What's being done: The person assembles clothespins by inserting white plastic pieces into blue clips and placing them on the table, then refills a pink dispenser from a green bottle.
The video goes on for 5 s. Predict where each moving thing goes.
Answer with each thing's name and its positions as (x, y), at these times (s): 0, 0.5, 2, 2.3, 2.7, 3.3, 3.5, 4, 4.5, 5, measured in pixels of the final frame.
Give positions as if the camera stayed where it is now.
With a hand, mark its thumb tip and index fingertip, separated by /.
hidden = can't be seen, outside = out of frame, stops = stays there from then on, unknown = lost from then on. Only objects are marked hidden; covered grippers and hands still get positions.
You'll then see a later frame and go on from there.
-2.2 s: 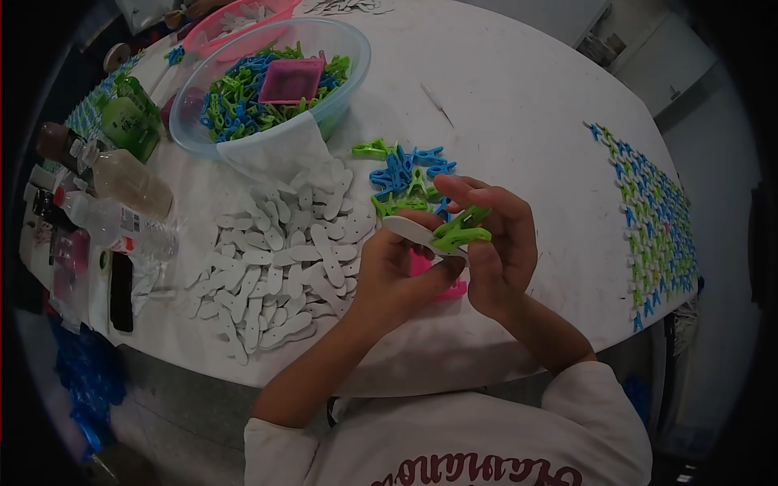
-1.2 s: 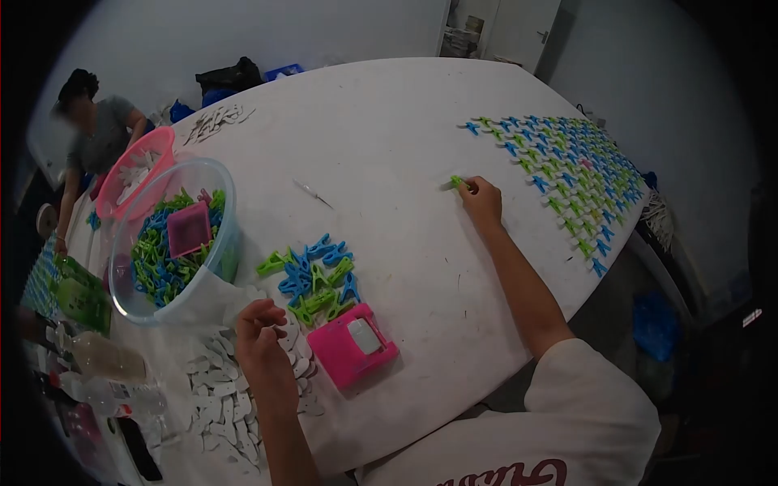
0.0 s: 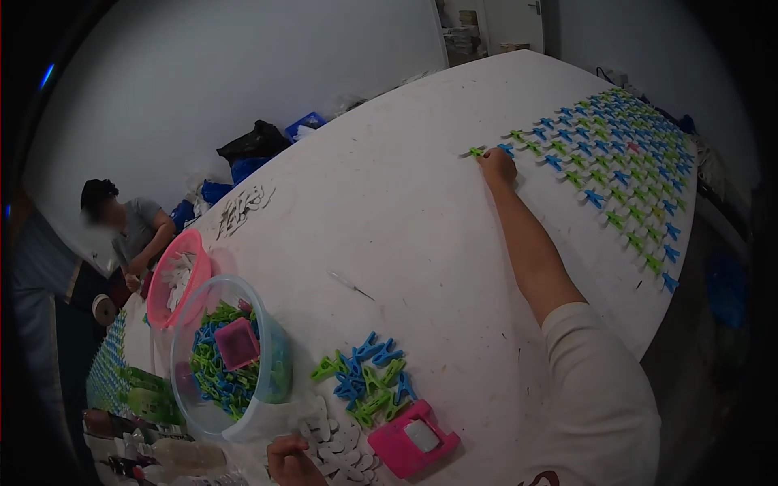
white sole-shaped plastic piece: hidden hidden hidden (405, 436) (409, 424) (401, 422) (388, 443) (389, 440) (397, 435) (406, 430)
left hand: (296, 408)/(288, 398) (313, 448)/(296, 438) (392, 461)/(382, 459) (392, 453)/(388, 444) (392, 463)/(354, 443) (370, 456)/(347, 446) (378, 457)/(367, 452) (379, 454)/(372, 452) (387, 448)/(382, 445) (396, 443)/(388, 438)
right hand: (479, 158)/(487, 160) (472, 171)/(487, 157) (414, 438)/(404, 438) (427, 428)/(416, 433) (421, 425)/(405, 422) (415, 424)/(405, 418) (407, 436)/(398, 432) (404, 435)/(397, 434) (419, 425)/(405, 431) (430, 417)/(412, 426)

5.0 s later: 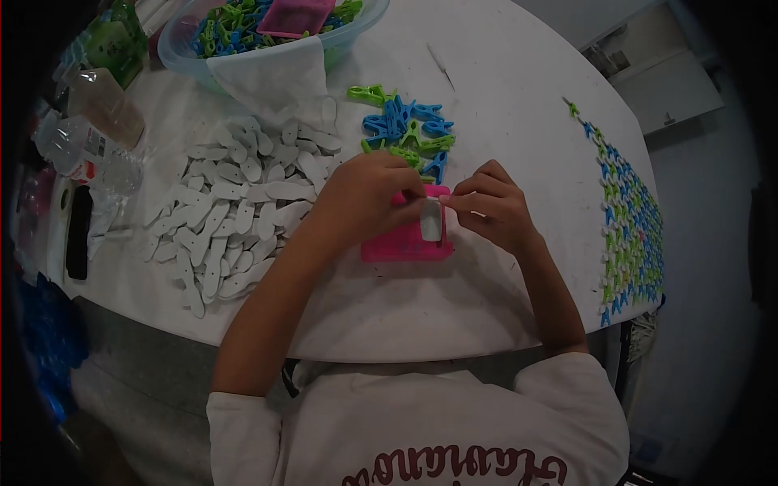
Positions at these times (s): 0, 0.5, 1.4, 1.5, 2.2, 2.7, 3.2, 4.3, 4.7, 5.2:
white sole-shaped plastic piece: (434, 200) (442, 187) (422, 156) (418, 147) (444, 164) (452, 172) (444, 175) (436, 227) stops
blue clothespin: (434, 166) (434, 166) hidden hidden (520, 167) (485, 169) (471, 174) (462, 230) stops
left hand: (416, 206)/(414, 194) (421, 201)/(416, 196) (416, 170)/(421, 159) (415, 160)/(421, 153) (439, 178)/(437, 176) (445, 186)/(438, 182) (430, 188)/(422, 182) (399, 179)/(368, 166) (394, 170)/(360, 165) (395, 173)/(353, 172)
right hand: (453, 211)/(444, 201) (447, 190)/(437, 160) (454, 169)/(434, 151) (455, 177)/(436, 162) (540, 175)/(561, 142) (496, 181)/(513, 139) (485, 174)/(481, 135) (446, 234)/(441, 217) (450, 238)/(442, 221) (455, 239)/(446, 225)

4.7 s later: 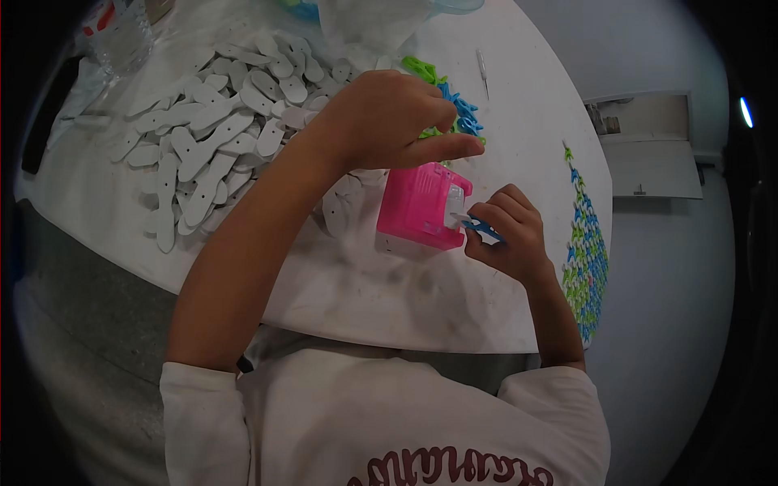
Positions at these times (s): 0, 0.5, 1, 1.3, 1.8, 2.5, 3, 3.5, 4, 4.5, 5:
white sole-shaped plastic piece: (461, 219) (460, 221) (472, 229) (474, 231) (577, 221) (597, 245) (550, 218) (541, 216) (544, 214) (538, 211) (534, 211)
blue clothespin: (483, 228) (478, 229) (488, 237) (488, 239) (580, 226) (596, 242) (547, 224) (548, 226) (547, 226) (543, 220) (544, 215)
left hand: (466, 150)/(424, 132) (476, 153)/(413, 136) (470, 151)/(409, 136) (469, 153)/(408, 138) (468, 150)/(416, 136) (457, 157)/(426, 142) (453, 150)/(427, 141) (449, 137)/(424, 139) (456, 138)/(422, 135) (445, 137)/(420, 137) (449, 136)/(418, 137)
right hand: (471, 232)/(476, 213) (472, 233)/(473, 218) (487, 242)/(488, 232) (491, 242)/(494, 234) (567, 240)/(574, 204) (581, 258)/(595, 222) (549, 225)/(541, 223) (548, 225)/(545, 229) (545, 226)/(543, 232) (543, 229)/(545, 230) (547, 223)/(548, 218)

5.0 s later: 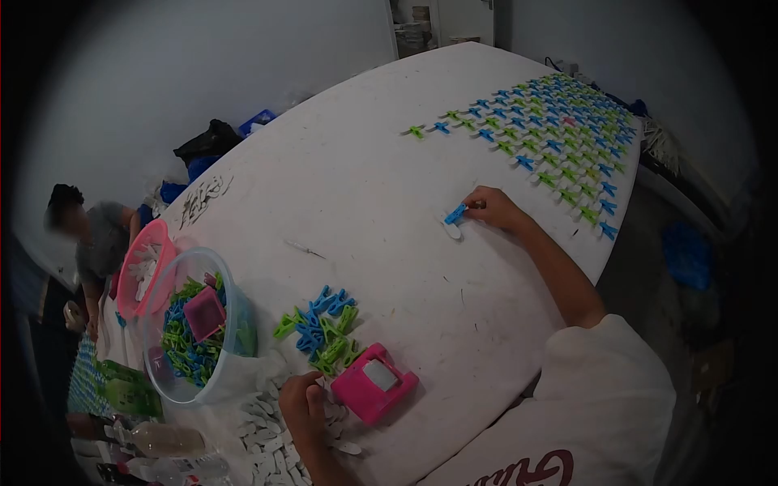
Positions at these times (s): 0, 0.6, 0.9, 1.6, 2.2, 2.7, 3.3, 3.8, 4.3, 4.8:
white sole-shaped plastic piece: (450, 226) (443, 168) (449, 147) (452, 138) (454, 138) hidden hidden hidden hidden hidden
blue clothespin: (457, 214) (452, 166) (456, 146) (459, 138) (461, 137) hidden hidden hidden hidden hidden
left hand: (313, 381)/(319, 378) (313, 379)/(320, 378) (311, 378)/(319, 376) (302, 378)/(316, 377) (310, 376)/(319, 377) (318, 379)/(316, 380) (285, 413)/(281, 418) outside unknown
right hand: (466, 215)/(463, 207) (457, 170)/(459, 167) (462, 149)/(465, 148) (464, 142)/(469, 142) (463, 142)/(469, 142) (465, 136)/(477, 141) (438, 160)/(451, 154) (446, 174)/(456, 162) (452, 197)/(460, 183) (455, 200)/(462, 185)

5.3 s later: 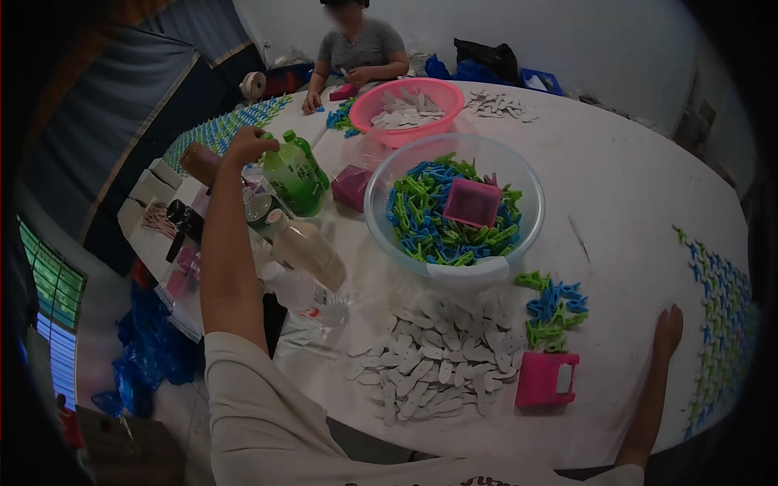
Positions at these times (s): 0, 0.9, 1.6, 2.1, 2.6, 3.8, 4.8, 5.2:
large green tea bottle: (292, 177) (310, 409) (420, 466) (419, 466) (484, 471) (494, 468) (443, 429) (449, 387)
green bottle cap: (267, 140) (199, 409) outside outside outside (577, 456) (614, 397) (616, 397)
left hand: (278, 149)/(268, 148) (210, 406)/(201, 347) outside/(414, 477) outside/(394, 466) outside/(495, 474) outside/(523, 462) (468, 448)/(455, 408) (450, 414)/(464, 372)
right hand: (667, 313)/(676, 307) (585, 365)/(594, 331) (540, 402)/(535, 362) (557, 411)/(571, 365) outside (577, 460)/(576, 440) (611, 406)/(625, 392) (535, 468)/(540, 447)

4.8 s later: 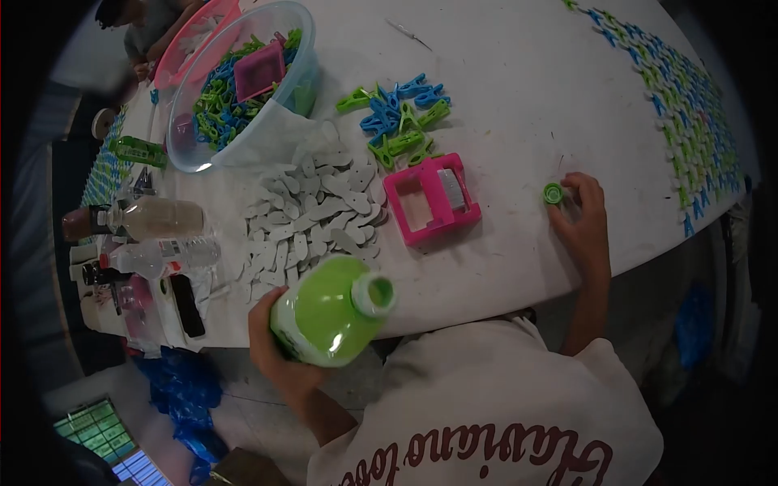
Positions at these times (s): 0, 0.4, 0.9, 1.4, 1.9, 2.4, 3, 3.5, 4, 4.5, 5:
large green tea bottle: (328, 312) (326, 260) (336, 240) (342, 237) (341, 238) (342, 239) (352, 255) (359, 265) (362, 272) stops
left hand: (343, 329)/(281, 289) (318, 293)/(278, 242) (326, 273)/(297, 218) (328, 271)/(303, 213) (328, 270)/(303, 212) (332, 277)/(304, 216) (351, 294)/(311, 240) (368, 301)/(320, 258) (374, 307)/(322, 268) stops
right hand: (554, 207)/(565, 183) (460, 326)/(449, 296) (433, 339)/(417, 317) (433, 336)/(415, 315) (433, 335)/(419, 313) stops

